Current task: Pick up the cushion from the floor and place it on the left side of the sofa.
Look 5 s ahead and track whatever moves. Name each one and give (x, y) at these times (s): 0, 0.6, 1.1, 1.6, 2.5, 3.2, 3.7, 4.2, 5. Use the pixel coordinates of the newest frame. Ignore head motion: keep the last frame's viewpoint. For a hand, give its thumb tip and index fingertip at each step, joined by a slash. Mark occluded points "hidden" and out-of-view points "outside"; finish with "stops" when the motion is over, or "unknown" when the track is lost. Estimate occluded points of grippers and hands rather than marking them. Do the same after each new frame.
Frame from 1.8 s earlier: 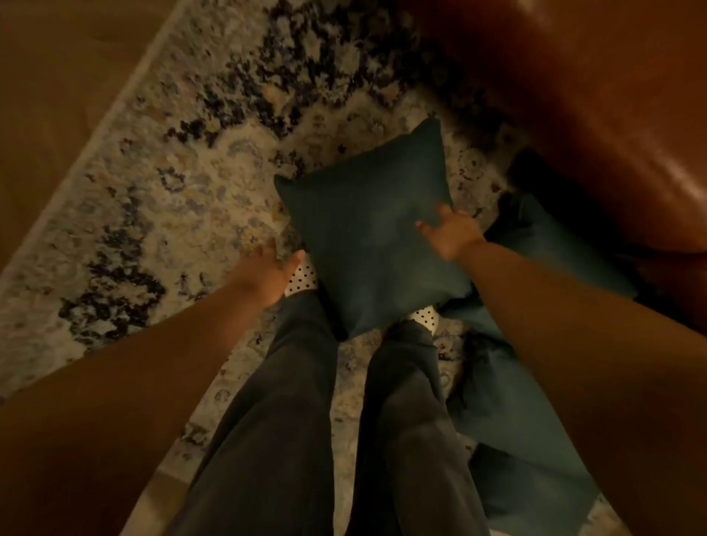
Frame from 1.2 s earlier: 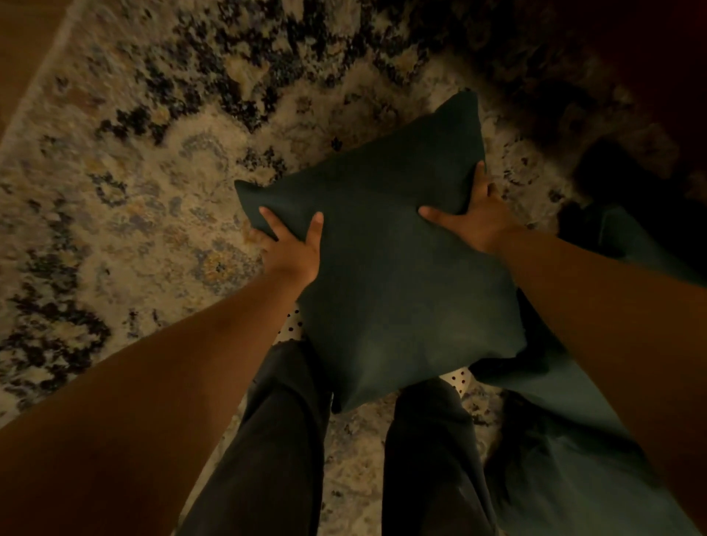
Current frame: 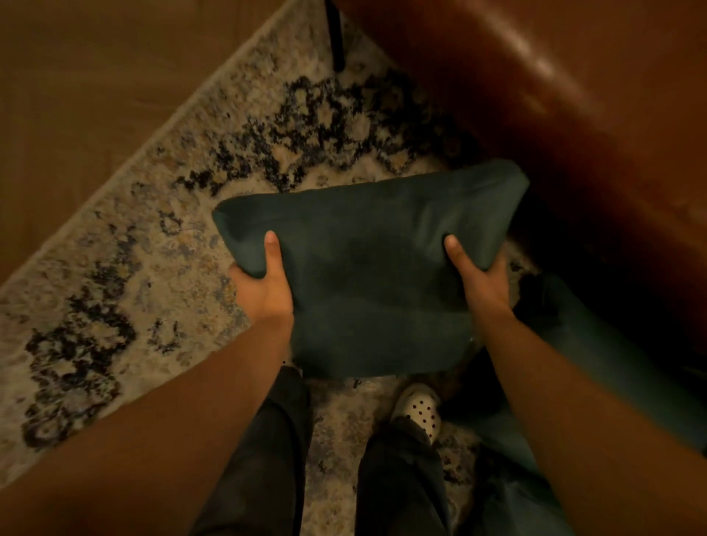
teal cushion: (373, 271) (289, 132) outside hidden outside outside outside outside outside
left hand: (267, 235)/(252, 251) outside unknown
right hand: (449, 238)/(473, 234) outside unknown

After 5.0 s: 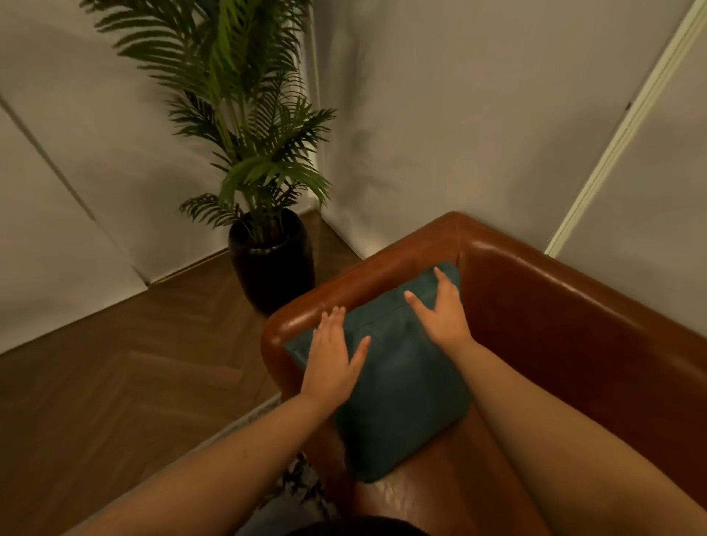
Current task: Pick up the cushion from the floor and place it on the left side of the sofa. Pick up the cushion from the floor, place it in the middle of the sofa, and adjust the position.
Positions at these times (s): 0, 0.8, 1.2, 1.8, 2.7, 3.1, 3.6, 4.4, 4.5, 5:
teal cushion: (392, 370) (407, 350) stops
left hand: (367, 333)/(339, 303) (398, 385)/(409, 353) (383, 484)/(407, 452) outside outside outside outside outside outside outside
right hand: (407, 294)/(437, 267) (467, 427)/(510, 430) outside outside unknown

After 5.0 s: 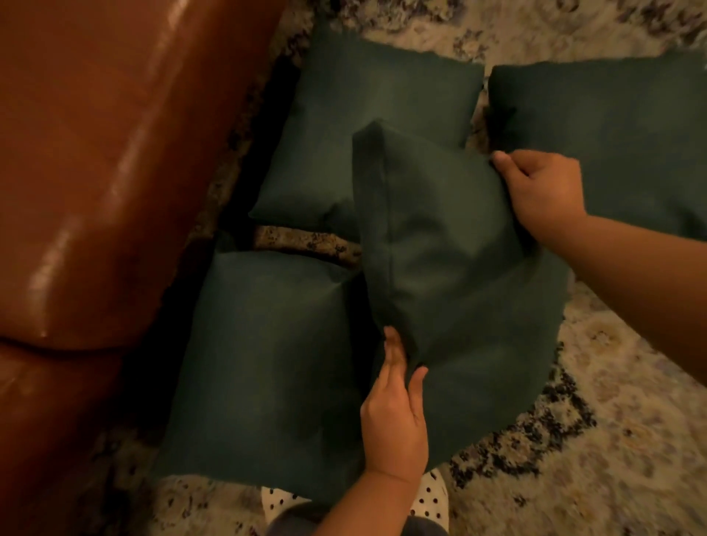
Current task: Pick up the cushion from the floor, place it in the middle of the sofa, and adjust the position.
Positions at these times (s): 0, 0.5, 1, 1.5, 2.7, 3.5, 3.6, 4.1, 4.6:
teal cushion: (458, 287) (543, 118) hidden hidden hidden hidden hidden hidden hidden
left hand: (429, 367)/(393, 320) (293, 289)/(288, 217) unknown
right hand: (498, 150)/(507, 184) outside unknown

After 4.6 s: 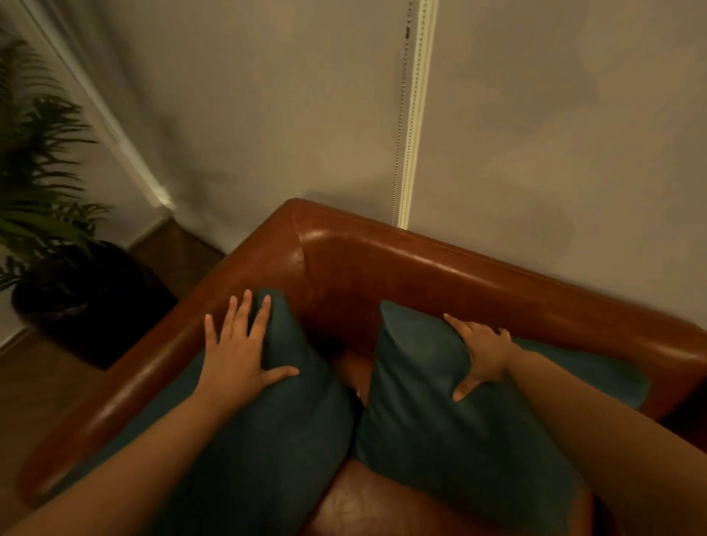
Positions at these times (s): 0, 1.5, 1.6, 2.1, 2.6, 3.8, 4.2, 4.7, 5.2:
teal cushion: (232, 437) (224, 454) (225, 452) (234, 438) (291, 416) stops
teal cushion: (481, 414) (492, 389) (495, 385) (483, 393) (477, 391) (438, 377) (440, 370) (444, 349) (444, 349)
left hand: (302, 370)/(263, 298) (290, 390)/(245, 327) (286, 389)/(240, 326) (304, 369)/(258, 314) (339, 351)/(285, 299) (413, 377)/(440, 292) (440, 345)/(437, 300) (451, 352)/(433, 299) outside
right hand: (452, 398)/(446, 311) (436, 360)/(446, 282) (439, 356)/(450, 281) (420, 367)/(430, 294) (473, 387)/(495, 310) (564, 436)/(570, 344) (564, 404)/(589, 374) (556, 434)/(593, 415) outside

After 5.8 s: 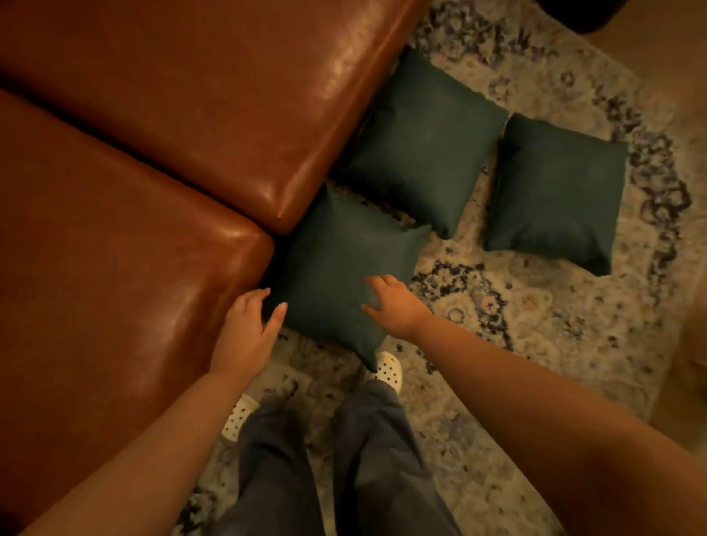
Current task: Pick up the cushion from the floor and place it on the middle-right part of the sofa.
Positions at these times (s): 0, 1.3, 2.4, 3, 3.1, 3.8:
teal cushion: (345, 271) (336, 272) (379, 307) (38, 339) outside hidden
left hand: (282, 304)/(267, 288) (281, 277)/(270, 310) (292, 354)/(269, 359) outside unknown
right hand: (364, 305)/(367, 278) (334, 214)/(357, 203) (477, 228)/(461, 245) (439, 83)/(396, 156) outside/(326, 123) unknown

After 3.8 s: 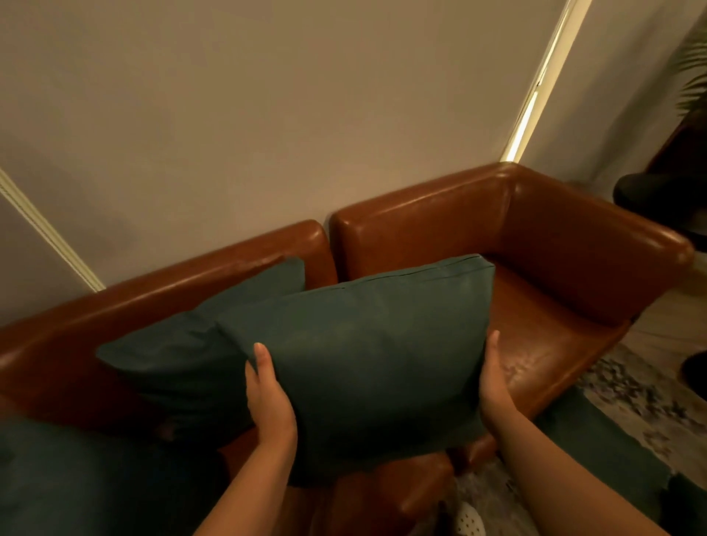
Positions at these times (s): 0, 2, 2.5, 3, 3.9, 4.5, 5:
teal cushion: (376, 365) hidden (379, 287) (382, 289) (382, 300) stops

